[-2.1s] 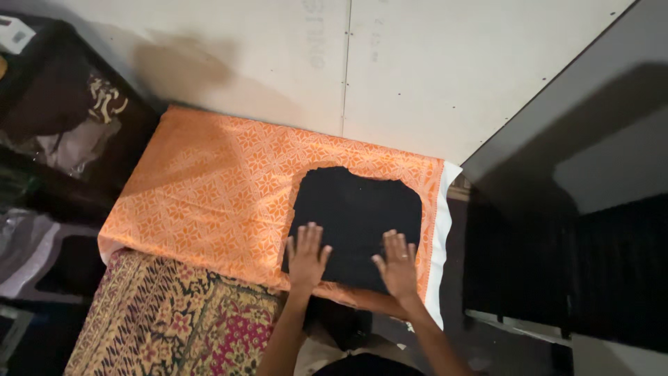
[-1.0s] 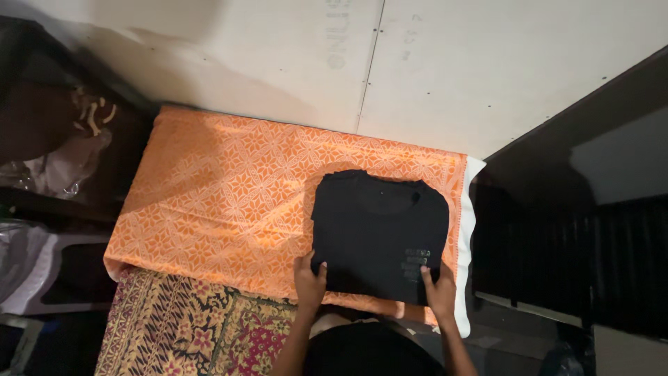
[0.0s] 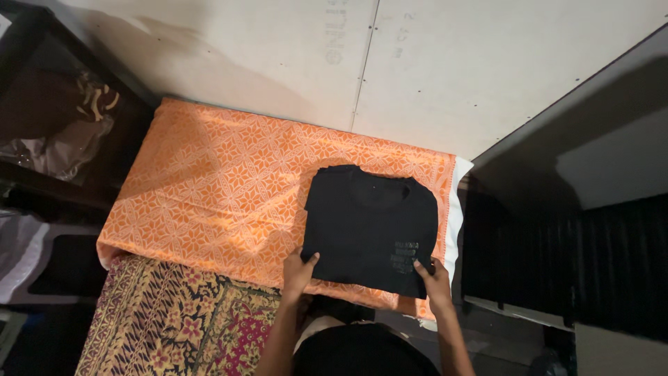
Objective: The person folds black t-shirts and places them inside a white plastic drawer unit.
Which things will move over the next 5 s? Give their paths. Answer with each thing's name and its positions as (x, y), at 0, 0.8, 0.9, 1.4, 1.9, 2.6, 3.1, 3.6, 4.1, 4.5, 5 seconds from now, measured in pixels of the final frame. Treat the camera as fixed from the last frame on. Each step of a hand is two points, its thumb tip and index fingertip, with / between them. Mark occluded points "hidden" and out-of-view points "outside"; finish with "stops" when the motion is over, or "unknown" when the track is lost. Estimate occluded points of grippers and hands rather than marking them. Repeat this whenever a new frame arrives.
folded black t-shirts with small green chest print: (372, 231) (367, 226) (367, 226) (362, 223) (366, 228) (371, 233) (375, 231) (405, 234) (436, 262) (452, 274) (464, 313)
left hand: (317, 254)/(308, 248) (365, 292)/(360, 287) (374, 305)/(370, 305) (340, 247)/(358, 246) (330, 253)/(345, 251) (319, 212)/(331, 218) (323, 213)/(316, 209) (338, 215)/(341, 206) (367, 242)/(365, 235) (383, 249)/(375, 242) (401, 267)/(397, 258)
right hand: (416, 263)/(421, 257) (393, 283)/(393, 265) (395, 274)/(394, 261) (388, 279)/(392, 271) (444, 264)/(414, 254) (416, 234)/(414, 231) (431, 231)/(429, 224) (485, 236)/(484, 235) (532, 266)/(521, 261) (558, 300)/(540, 291) (575, 372)/(558, 370)

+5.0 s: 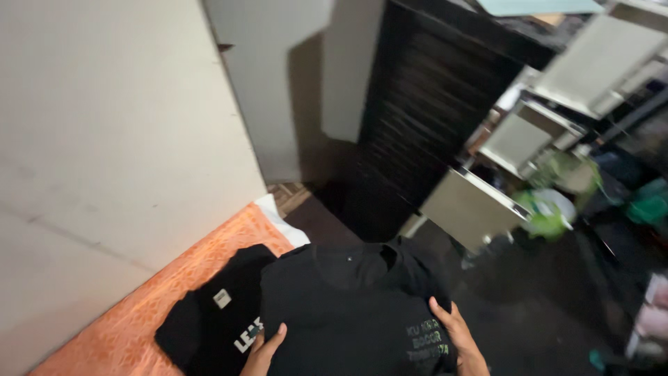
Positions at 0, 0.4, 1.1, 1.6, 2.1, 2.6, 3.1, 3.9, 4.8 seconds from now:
folded black t-shirts with small green chest print: (357, 316) (411, 363) outside outside outside outside outside outside outside
left hand: (280, 322)/(284, 316) (339, 335)/(336, 332) outside outside outside outside outside (631, 289)/(599, 292) (641, 260)/(620, 257)
right hand: (433, 298)/(438, 303) outside outside outside outside outside outside outside outside

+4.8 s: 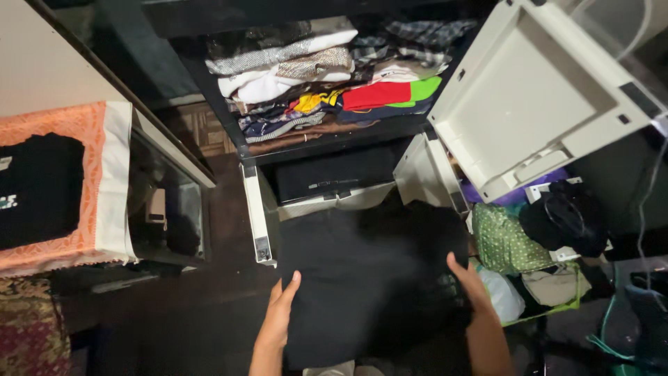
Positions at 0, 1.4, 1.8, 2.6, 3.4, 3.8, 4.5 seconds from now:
folded black t-shirts with small green chest print: (374, 282) (340, 188) (337, 170) (338, 184) (336, 177) stops
left hand: (296, 273)/(306, 268) (290, 140)/(287, 143) (295, 143)/(286, 134) (309, 132)/(303, 128) (309, 134)/(300, 127) (302, 137)/(291, 133) (301, 113)/(296, 110)
right hand: (448, 252)/(438, 253) (374, 128)/(389, 126) (364, 128)/(367, 118) (346, 125)/(348, 115) (353, 121)/(354, 113) (349, 132)/(354, 124) (346, 116)/(349, 105)

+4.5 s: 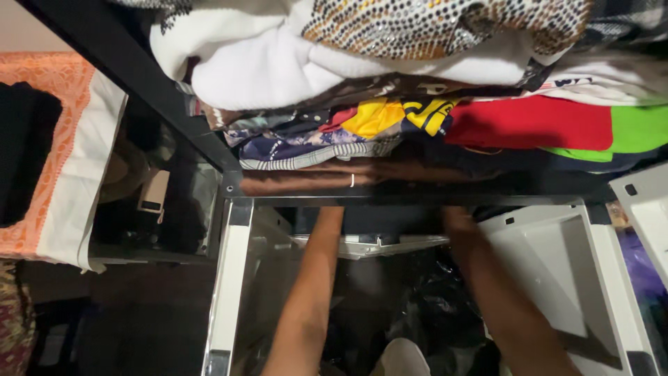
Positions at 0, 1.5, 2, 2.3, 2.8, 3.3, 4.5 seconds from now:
left hand: (353, 167)/(348, 158) outside outside outside outside outside outside
right hand: (425, 187)/(436, 169) outside outside outside outside outside outside

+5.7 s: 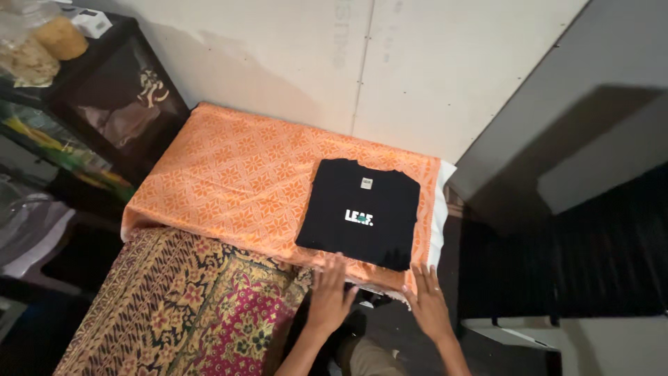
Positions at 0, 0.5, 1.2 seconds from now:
left hand: (354, 284)/(337, 257) (360, 256)/(361, 235) (346, 219)/(343, 200)
right hand: (406, 285)/(417, 263) (368, 251)/(374, 230) (357, 241)/(364, 220)

